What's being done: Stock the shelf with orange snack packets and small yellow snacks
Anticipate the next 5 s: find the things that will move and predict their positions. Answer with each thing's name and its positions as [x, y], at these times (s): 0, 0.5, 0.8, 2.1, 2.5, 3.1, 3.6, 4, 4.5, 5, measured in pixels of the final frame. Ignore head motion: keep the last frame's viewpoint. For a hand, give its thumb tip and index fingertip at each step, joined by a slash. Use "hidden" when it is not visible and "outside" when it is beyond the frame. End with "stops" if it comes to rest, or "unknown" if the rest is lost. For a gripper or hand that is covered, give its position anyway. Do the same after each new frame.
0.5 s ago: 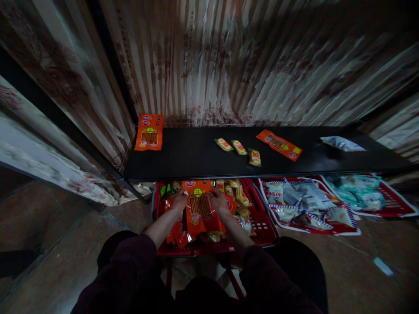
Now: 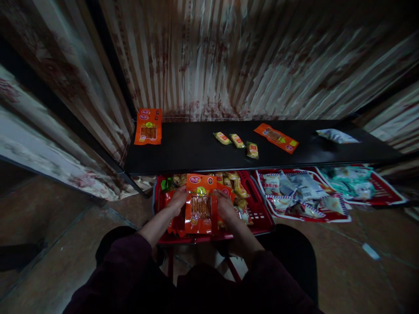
orange snack packet: [201, 205] [192, 191] [187, 181] [178, 163] [173, 163] [173, 171] [166, 179] [168, 179] [173, 182] [180, 183]
left hand: [193, 193]/[196, 188] [181, 180]/[183, 177] [176, 173]/[176, 172] [173, 170]/[172, 162] [173, 169]/[172, 162] [170, 174]/[173, 167] [152, 174]/[165, 169] [151, 173]/[167, 169] [153, 171]/[171, 169] [164, 174]/[169, 169]
right hand: [215, 191]/[211, 191] [205, 187]/[202, 189] [201, 186]/[200, 183] [188, 170]/[188, 167] [182, 172]/[180, 166] [177, 181]/[176, 172] [172, 184]/[170, 176] [181, 184]/[177, 177] [189, 181]/[187, 174] [197, 181]/[195, 175]

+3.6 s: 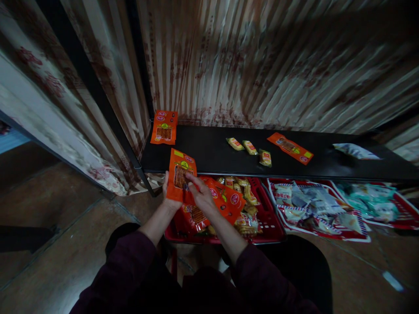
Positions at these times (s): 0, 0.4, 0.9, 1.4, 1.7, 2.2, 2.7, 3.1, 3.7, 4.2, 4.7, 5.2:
orange snack packet: [182, 177] [183, 177] [188, 181] [194, 183] [194, 185] [194, 184] [199, 179] [202, 180] [203, 181] [201, 182] [197, 176] [188, 164]
left hand: [169, 171]/[181, 168] [168, 171]/[183, 168] [170, 169]/[186, 169] [180, 173]/[184, 168] [183, 175]/[184, 168] [179, 173]/[185, 170] [186, 177]/[189, 168] [187, 178]/[192, 170] [189, 178]/[192, 172] [187, 178]/[187, 175] [187, 178]/[186, 179] [177, 168]/[178, 168]
right hand: [189, 183]/[186, 175] [196, 184]/[192, 176] [203, 181]/[201, 175] [210, 183]/[208, 177] [208, 189]/[204, 178] [204, 187]/[201, 177] [202, 182]/[199, 174] [199, 188]/[197, 178] [204, 185]/[202, 182] [204, 186]/[202, 182] [201, 178]/[201, 177] [194, 175]/[194, 171]

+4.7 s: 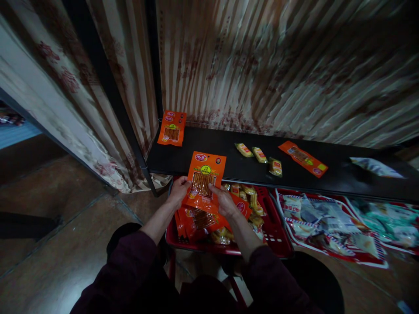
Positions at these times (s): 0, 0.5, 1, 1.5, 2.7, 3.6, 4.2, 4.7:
orange snack packet: [204, 181] [195, 168] [189, 163] [184, 158] [174, 142] [172, 137] stops
left hand: [193, 182]/[192, 183] [183, 171]/[184, 171] [178, 164]/[179, 163] [173, 161]/[173, 158] [162, 147]/[163, 143] [162, 141]/[163, 137] [162, 140]/[163, 134] [162, 137]/[164, 133]
right hand: [208, 184]/[207, 183] [201, 180]/[201, 176] [194, 178]/[194, 170] [188, 172]/[189, 166] [180, 153]/[180, 149] [178, 146]/[177, 143] stops

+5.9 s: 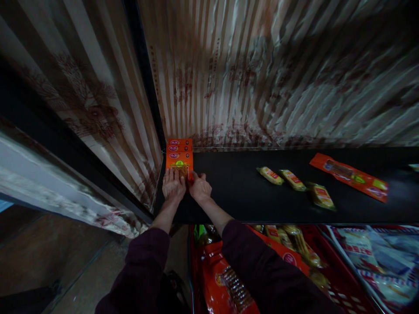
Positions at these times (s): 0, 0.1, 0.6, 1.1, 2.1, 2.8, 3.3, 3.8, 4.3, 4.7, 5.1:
orange snack packet: [232, 284] [232, 284] [232, 284] [232, 284] [232, 284] [232, 284] [242, 281] [246, 281] [245, 284] [242, 281] [241, 279]
left hand: [181, 178]/[176, 171] [182, 179]/[176, 170] [181, 167]/[176, 159] [181, 165]/[175, 159] [193, 177]/[196, 170] unknown
right hand: [188, 181]/[191, 172] [189, 180]/[192, 171] [188, 164]/[190, 155] [189, 156]/[191, 148] [203, 177]/[199, 168] [248, 257]/[234, 239] [251, 281]/[242, 260] [258, 290]/[256, 265] [264, 291]/[262, 265] [262, 282]/[256, 256] [261, 278]/[254, 253]

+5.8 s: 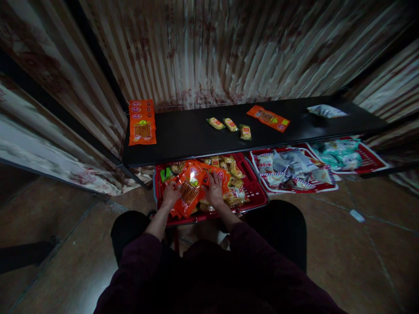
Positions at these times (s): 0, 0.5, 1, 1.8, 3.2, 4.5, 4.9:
orange snack packet: [189, 188] [192, 188] [194, 185] [196, 179] [190, 182] [176, 181] [176, 186]
right hand: [205, 186]/[208, 174] [206, 183]/[215, 171] [205, 180]/[209, 173] [204, 178]/[205, 177] [195, 179]/[194, 175] [177, 190]/[176, 179] [180, 191]/[177, 181]

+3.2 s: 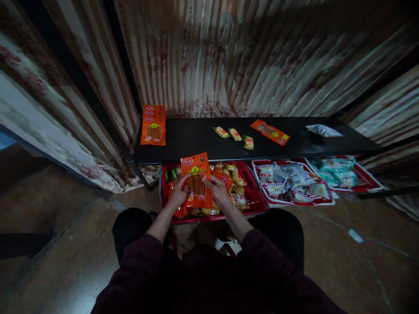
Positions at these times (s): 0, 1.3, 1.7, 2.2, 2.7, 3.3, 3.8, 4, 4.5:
orange snack packet: [197, 181] [184, 180] [184, 185] [191, 186] [188, 184] [191, 182] [191, 183] [192, 183] [194, 181]
right hand: [203, 179]/[200, 176] [184, 189]/[183, 179] [187, 189]/[184, 180] [203, 180]/[203, 175] [200, 185]/[199, 184] [205, 185]/[204, 174] [204, 187]/[197, 178] [203, 186]/[197, 178] [199, 185]/[195, 178]

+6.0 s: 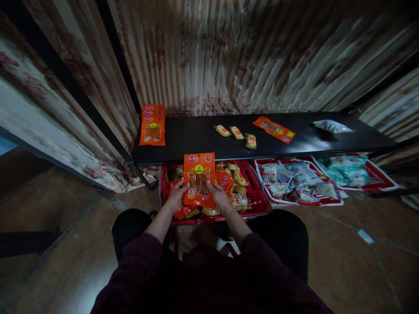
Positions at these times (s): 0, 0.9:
orange snack packet: [199, 180] [190, 174]
left hand: [191, 184]/[188, 181] [181, 175]/[181, 175]

